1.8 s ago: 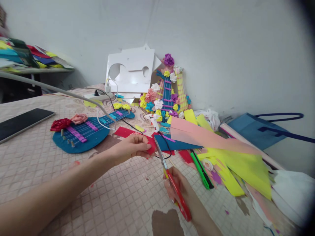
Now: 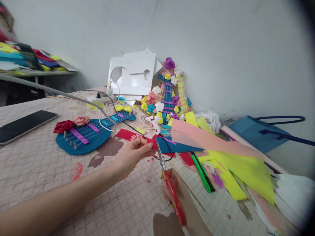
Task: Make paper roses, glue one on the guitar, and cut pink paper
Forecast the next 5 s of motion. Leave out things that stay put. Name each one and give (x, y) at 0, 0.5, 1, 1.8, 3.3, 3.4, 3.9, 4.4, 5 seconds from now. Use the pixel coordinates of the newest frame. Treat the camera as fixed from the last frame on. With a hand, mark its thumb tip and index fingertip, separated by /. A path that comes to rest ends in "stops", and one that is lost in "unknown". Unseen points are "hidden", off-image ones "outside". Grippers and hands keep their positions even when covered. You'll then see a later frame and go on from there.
red and yellow scissors: (167, 176) (167, 176) (167, 176) (179, 170) (182, 161) (182, 161) (184, 164) stops
red paper petal: (153, 146) (153, 145) (153, 145) (142, 131) (147, 161) (147, 163) (147, 163) (147, 159) (144, 157)
left hand: (153, 145)/(146, 147) (154, 146)/(146, 147) (153, 145)/(147, 147) (144, 131)/(140, 132) (148, 159)/(149, 155) (146, 154)/(146, 151) (146, 155)/(145, 159) (150, 163)/(148, 158) (149, 162)/(150, 157)
right hand: (160, 180)/(163, 182) (159, 180)/(162, 182) (163, 178)/(162, 183) (170, 174)/(175, 174) (185, 167)/(187, 162) (186, 166)/(189, 161) (171, 180)/(167, 181) (169, 183)/(166, 186) (162, 192)/(159, 194)

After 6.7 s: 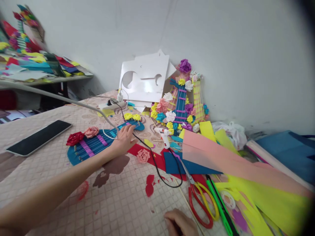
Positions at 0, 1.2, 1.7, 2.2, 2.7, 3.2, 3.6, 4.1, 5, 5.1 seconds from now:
pink paper rose: (143, 156) (143, 156) (143, 156) (136, 155) (135, 156) (135, 166) (137, 170) (136, 169) (131, 160) (132, 161)
left hand: (136, 139)/(136, 128) (142, 161)/(144, 145) (142, 162)/(146, 149) (137, 161)/(140, 147) (134, 161)/(138, 147) (136, 172)/(143, 154) (137, 177)/(146, 160) (134, 177)/(144, 154) (129, 167)/(136, 145) (130, 167)/(136, 145)

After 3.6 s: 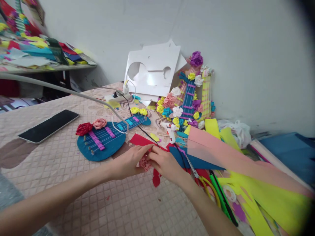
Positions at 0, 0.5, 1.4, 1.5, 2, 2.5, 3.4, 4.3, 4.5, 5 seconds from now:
pink paper rose: (145, 162) (145, 161) (139, 152) (140, 153) (138, 153) (138, 153) (138, 153) (139, 152) (138, 151) (137, 135)
blue paper guitar: (107, 137) (107, 137) (107, 137) (107, 137) (107, 137) (107, 137) (99, 142) (94, 147) stops
white hot glue gun: (170, 128) (170, 128) (170, 128) (170, 128) (170, 128) (170, 128) (169, 127) (174, 134) (171, 134) (164, 136)
left hand: (146, 168)/(155, 153) (143, 168)/(153, 148) (139, 159)/(145, 138) (139, 158)/(145, 138) (141, 143)/(144, 129) (131, 127)/(132, 116) (126, 134)/(129, 121) (135, 160)/(146, 145) (137, 156)/(145, 144) (137, 140)/(141, 130)
right hand: (151, 160)/(148, 163) (171, 149)/(171, 152) (221, 154)/(218, 158) (211, 154)/(209, 158) (194, 159)/(193, 154) (183, 155)/(181, 154) (166, 132)/(168, 131) (172, 140)/(171, 140) (169, 141)/(168, 138) (164, 142)/(162, 137)

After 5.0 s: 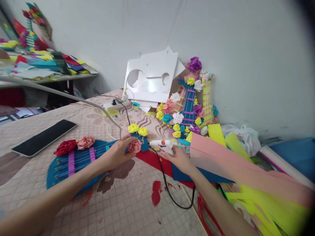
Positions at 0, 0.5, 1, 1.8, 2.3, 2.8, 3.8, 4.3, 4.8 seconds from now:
red paper petal: (157, 186) (157, 186) (157, 186) (157, 186) (157, 185) (152, 158) (149, 138) stops
pink paper rose: (135, 146) (135, 141) (135, 139) (136, 159) (134, 163) stops
white hot glue gun: (163, 146) (161, 140) (159, 139) (163, 139) (167, 139) (175, 141) stops
left hand: (134, 151)/(139, 140) (136, 145)/(138, 133) (136, 143)/(138, 131) (132, 161)/(143, 148) (154, 185)/(156, 184) (155, 161)/(152, 162) (138, 145)/(139, 140) stops
right hand: (163, 152)/(162, 147) (161, 147)/(158, 141) (159, 145)/(156, 139) (163, 146)/(159, 141) (167, 146)/(165, 140) (176, 152)/(177, 144) (148, 136)/(152, 137) unknown

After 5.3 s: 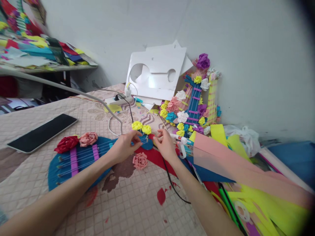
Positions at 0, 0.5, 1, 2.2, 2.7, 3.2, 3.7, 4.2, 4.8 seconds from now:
red paper petal: (161, 196) (161, 196) (162, 196) (158, 170) (151, 158) (151, 159) (150, 157) (150, 157) (153, 158)
white hot glue gun: (180, 141) (180, 141) (180, 141) (178, 139) (167, 145) (165, 142) (171, 142) (173, 133) (174, 134)
left hand: (141, 143)/(143, 137) (147, 154)/(149, 150) (154, 171)/(157, 172) (157, 170)/(157, 169) (151, 158)/(151, 157) (150, 159)/(150, 158) (149, 158)/(150, 157) (150, 157)/(150, 157) (154, 160)/(153, 154)
right hand: (155, 139)/(157, 133) (189, 156)/(190, 159) (167, 192)/(160, 189) (176, 146)/(176, 146) (168, 152)/(164, 146) (166, 149)/(162, 142) (170, 148)/(169, 143) (172, 139)/(173, 134) (159, 158)/(159, 155)

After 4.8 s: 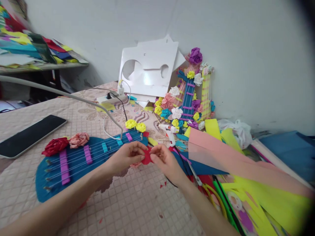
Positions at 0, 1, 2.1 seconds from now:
red paper petal: (147, 156) (148, 140) (147, 139)
left hand: (147, 158)/(147, 152) (137, 146)/(139, 145) (136, 146)/(139, 145)
right hand: (153, 156)/(153, 152) (148, 140)/(152, 137) (146, 140)/(151, 136)

